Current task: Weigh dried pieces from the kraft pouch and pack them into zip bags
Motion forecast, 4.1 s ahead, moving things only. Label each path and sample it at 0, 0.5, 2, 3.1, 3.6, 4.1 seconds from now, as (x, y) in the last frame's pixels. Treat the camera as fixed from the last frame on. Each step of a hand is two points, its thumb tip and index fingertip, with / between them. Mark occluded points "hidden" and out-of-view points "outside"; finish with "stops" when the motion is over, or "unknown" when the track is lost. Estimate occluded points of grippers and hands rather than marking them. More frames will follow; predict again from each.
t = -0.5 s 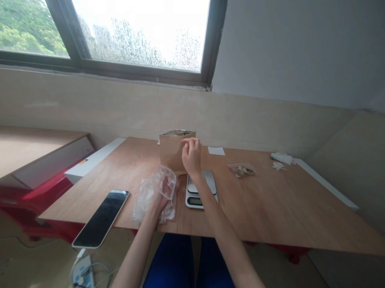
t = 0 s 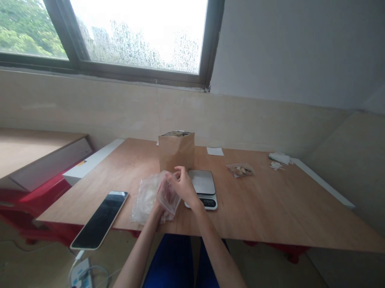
clear zip bag with red seal: (168, 194) (179, 199) (197, 203) (188, 197) (196, 190) (164, 183)
right hand: (168, 173)/(173, 169) (186, 180)/(185, 177) (206, 192)/(202, 196) (195, 205)/(192, 208) (199, 200)/(195, 201) (214, 196)/(208, 199)

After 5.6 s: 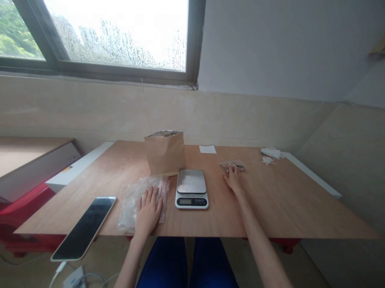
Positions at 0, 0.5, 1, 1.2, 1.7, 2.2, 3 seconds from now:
clear zip bag with red seal: (232, 166) (223, 170) (196, 217) (190, 228) (185, 224) (179, 203) (175, 203)
left hand: (159, 200)/(157, 189) (160, 198)/(158, 188) (189, 203)/(190, 204) (189, 204)/(185, 211) (185, 197)/(189, 202) (185, 199)/(190, 199) (184, 203)/(182, 212)
right hand: (226, 174)/(227, 165) (229, 172)/(227, 170) (210, 191)/(203, 192) (206, 194)/(209, 187) (186, 205)/(186, 205) (186, 204)/(184, 202) (194, 199)/(192, 204)

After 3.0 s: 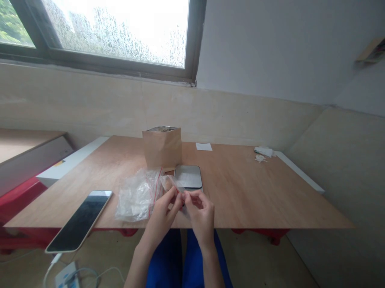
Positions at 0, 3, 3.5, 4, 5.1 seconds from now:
clear zip bag with red seal: (174, 192) (159, 176) (159, 176) (160, 175) (165, 182)
left hand: (180, 196)/(178, 204) (158, 176)/(160, 177) unknown
right hand: (191, 192)/(189, 197) (167, 127)/(162, 128) (167, 126)/(164, 128) (165, 132)/(159, 134) (160, 195)/(161, 186)

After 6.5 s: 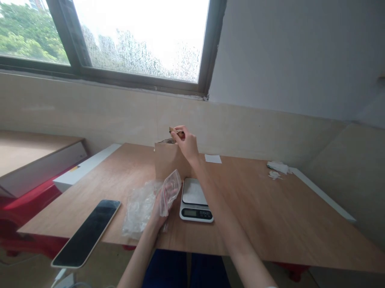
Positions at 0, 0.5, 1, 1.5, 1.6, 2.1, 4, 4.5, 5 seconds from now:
clear zip bag with red seal: (170, 194) (170, 192) (170, 191) (176, 201) (179, 202) (180, 202) (159, 208) stops
bunch of brown dried pieces with dark tips: (174, 130) (167, 141) stops
right hand: (172, 134)/(173, 131) (168, 138)/(166, 142) (171, 137)/(170, 138) (184, 179)/(185, 180) (192, 182)/(187, 183) (219, 204)/(212, 203) (211, 206)/(202, 213) (205, 207)/(200, 213) (201, 168)/(194, 166)

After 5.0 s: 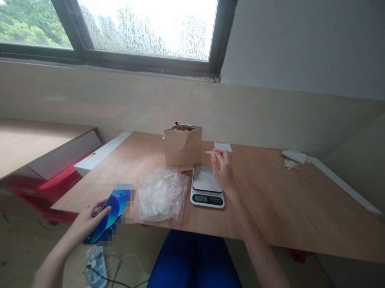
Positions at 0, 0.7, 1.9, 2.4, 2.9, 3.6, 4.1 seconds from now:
smartphone: (110, 214) (108, 214) (110, 214) (108, 215) (110, 214) (113, 212) (112, 206)
bunch of brown dried pieces with dark tips: (179, 126) (178, 126) (241, 182) (246, 195) stops
left hand: (111, 206)/(108, 200) (109, 200)/(111, 197) (117, 207)/(111, 196) (109, 214)/(109, 198) unknown
right hand: (213, 155)/(205, 154) (178, 127)/(179, 126) (247, 177)/(247, 179) (252, 192)/(253, 193) stops

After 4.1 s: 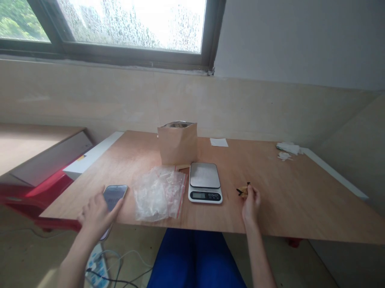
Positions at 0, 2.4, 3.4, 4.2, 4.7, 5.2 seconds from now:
smartphone: (106, 210) (156, 219) (176, 252) (180, 261) (179, 261) (177, 265)
bunch of brown dried pieces with dark tips: (243, 190) (208, 177) stops
left hand: (124, 194)/(104, 186) (154, 206)/(145, 202) (164, 245)/(164, 226) (170, 258)/(163, 229) (167, 250)/(163, 228) (165, 248)/(168, 230)
right hand: (250, 187)/(249, 188) (178, 207)/(159, 201) (197, 215)/(185, 206) (197, 230)/(186, 207) (198, 236)/(187, 205) (193, 269)/(183, 209)

